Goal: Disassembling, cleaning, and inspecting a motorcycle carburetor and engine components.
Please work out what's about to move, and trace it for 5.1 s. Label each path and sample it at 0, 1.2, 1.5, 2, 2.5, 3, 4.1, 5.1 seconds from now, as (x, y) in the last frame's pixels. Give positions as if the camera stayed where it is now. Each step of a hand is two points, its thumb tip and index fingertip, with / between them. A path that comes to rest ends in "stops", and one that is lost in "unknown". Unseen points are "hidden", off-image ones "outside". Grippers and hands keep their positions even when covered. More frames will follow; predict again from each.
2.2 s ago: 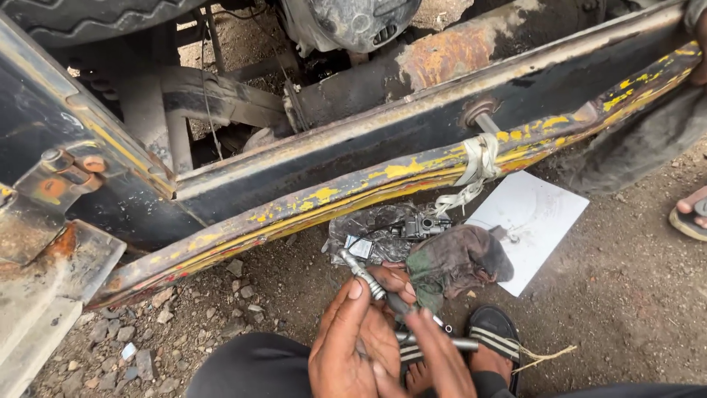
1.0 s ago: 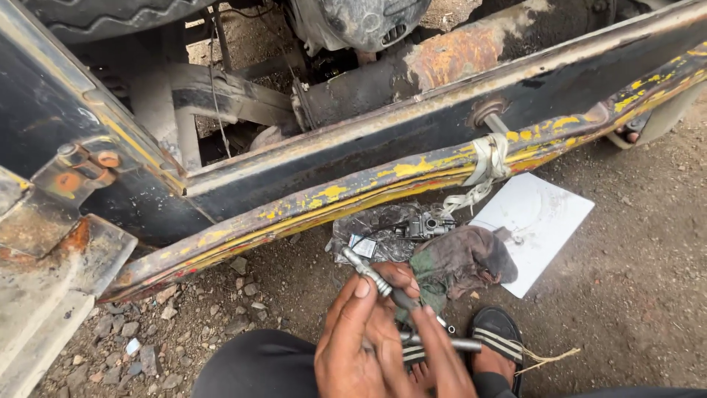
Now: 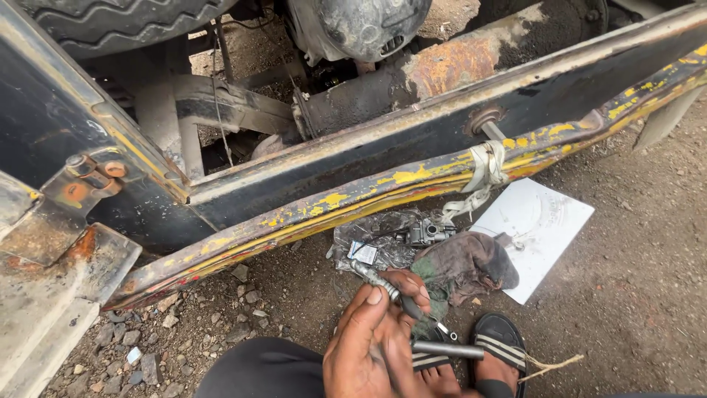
ribbed metal hose fitting: (376, 280) (402, 297) (402, 291) (467, 321) (469, 314) (469, 310) (458, 342) (555, 294)
left hand: (370, 296)/(403, 289) (413, 311)/(427, 306) (422, 306)/(427, 305) (465, 341)/(459, 330) (456, 320)/(464, 311) (469, 323)/(471, 289) (464, 344)/(451, 320) (540, 292)/(540, 274)

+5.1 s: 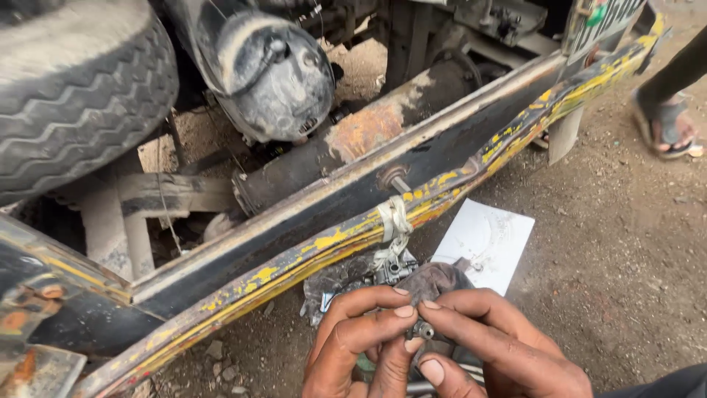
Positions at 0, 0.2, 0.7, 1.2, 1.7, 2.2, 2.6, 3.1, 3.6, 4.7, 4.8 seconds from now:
ribbed metal hose fitting: (422, 329) (411, 318) (388, 300) (389, 289) (405, 311) (416, 325) (420, 327) (413, 324) (426, 327) (436, 317) (433, 316)
left hand: (413, 329)/(405, 315) (401, 325)/(391, 308) (386, 314)/(365, 270) (375, 307)/(370, 275) (394, 325)/(393, 301) (414, 338)/(410, 308) (422, 336)/(419, 315) (421, 330)/(415, 312) (424, 335)/(421, 312) (421, 325)/(417, 310) (422, 325)/(417, 313)
right hand: (427, 360)/(427, 313) (423, 350)/(428, 297) (416, 320)/(409, 283) (408, 320)/(400, 291) (422, 323)/(416, 287) (443, 337)/(429, 305) (446, 322)/(438, 294) (440, 339)/(434, 304) (451, 338)/(439, 317) (448, 338)/(440, 291) (451, 331)/(442, 300)

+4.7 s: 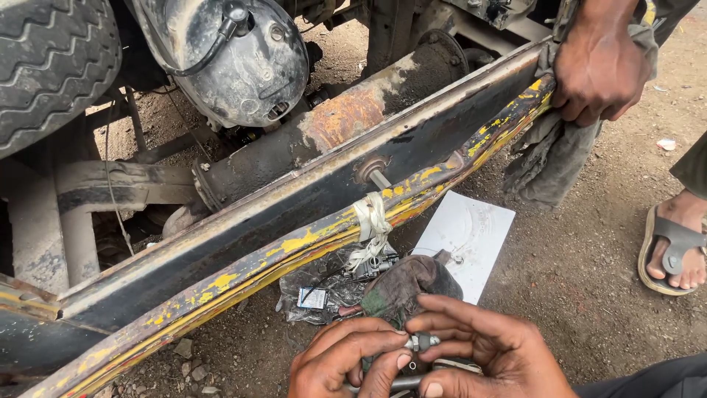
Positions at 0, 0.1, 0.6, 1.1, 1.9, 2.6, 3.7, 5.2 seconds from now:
ribbed metal hose fitting: (420, 343) (417, 341) (415, 348) (392, 330) (391, 346) (417, 342) (430, 357) (405, 353)
left hand: (402, 355)/(398, 336) (404, 354)/(399, 340) (397, 350)/(395, 327) (403, 352)/(404, 335) (402, 355)/(402, 340) (407, 363)/(408, 340) (427, 372)/(421, 356) (406, 362)/(408, 346)
right hand: (433, 366)/(424, 311) (437, 356)/(427, 320) (432, 367)/(426, 333) (431, 362)/(422, 337) (428, 361)/(421, 341) (444, 347)/(427, 329) (448, 349)/(429, 337) (440, 372)/(429, 338)

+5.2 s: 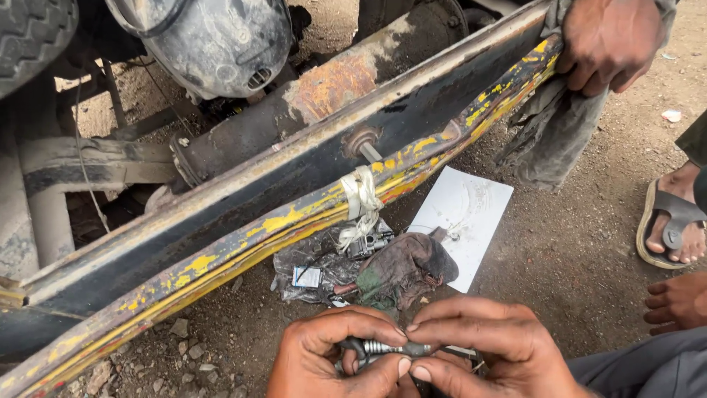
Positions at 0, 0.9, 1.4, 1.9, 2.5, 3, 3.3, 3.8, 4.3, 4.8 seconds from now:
ribbed metal hose fitting: (392, 348) (402, 343) (389, 334) (384, 343) (393, 346) (400, 352) (400, 337) (409, 342) (400, 330) (405, 317)
left hand: (394, 358)/(396, 341) (388, 343)/(391, 336) (393, 345)/(396, 327) (396, 345)/(400, 339) (392, 342)/(396, 346) (392, 340)/(392, 356) (389, 331)/(389, 354) (399, 337)/(390, 334) (385, 332)/(386, 315) (382, 323)/(382, 299)
right hand: (429, 369)/(417, 334) (425, 374)/(416, 332) (419, 354)/(412, 317) (421, 363)/(416, 345) (418, 366)/(412, 342) (418, 376)/(412, 345) (414, 359)/(410, 333) (426, 340)/(415, 329) (418, 339)/(410, 312) (426, 331)/(420, 301)

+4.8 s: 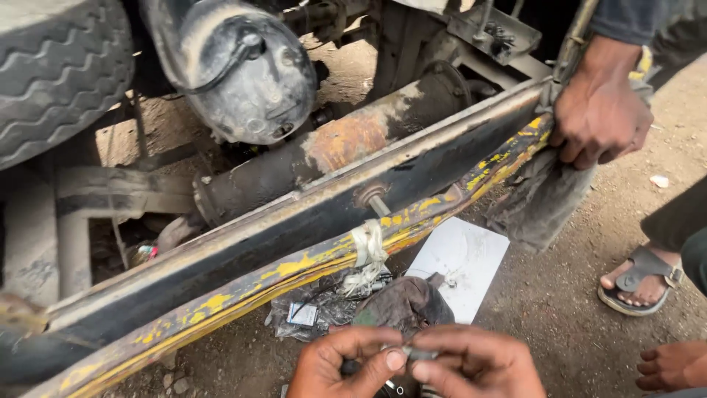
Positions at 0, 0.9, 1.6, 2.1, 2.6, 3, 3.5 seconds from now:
ribbed metal hose fitting: (411, 353) hidden outside outside outside outside outside
left hand: (391, 356)/(391, 333) outside outside outside outside outside outside
right hand: (429, 368)/(425, 339) outside outside outside outside outside outside

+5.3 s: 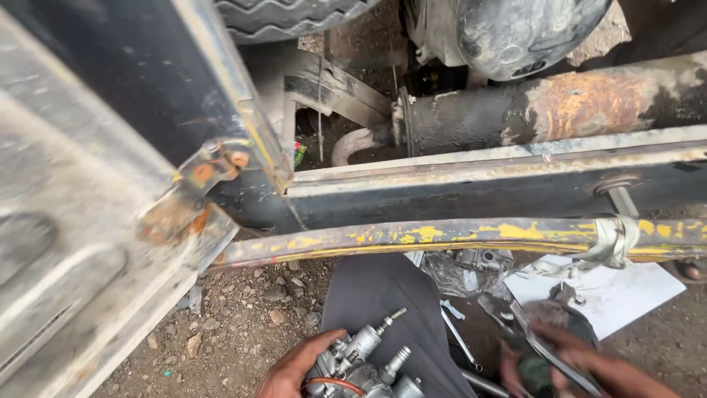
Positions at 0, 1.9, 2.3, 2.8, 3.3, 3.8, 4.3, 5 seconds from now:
ribbed metal hose fitting: (395, 363) outside outside (481, 385) (449, 335) (453, 330) outside outside
silver carburetor with orange tube: (353, 374) outside outside outside outside (462, 395) outside outside
dirty green and brown rag: (552, 337) (567, 388) (567, 388) (567, 388) outside outside stops
red-handled pliers: (532, 337) hidden hidden hidden hidden hidden hidden outside
left hand: (346, 390)/(338, 327) outside outside outside (417, 381)/(412, 365) (430, 383)/(417, 358) (430, 384)/(449, 373) outside

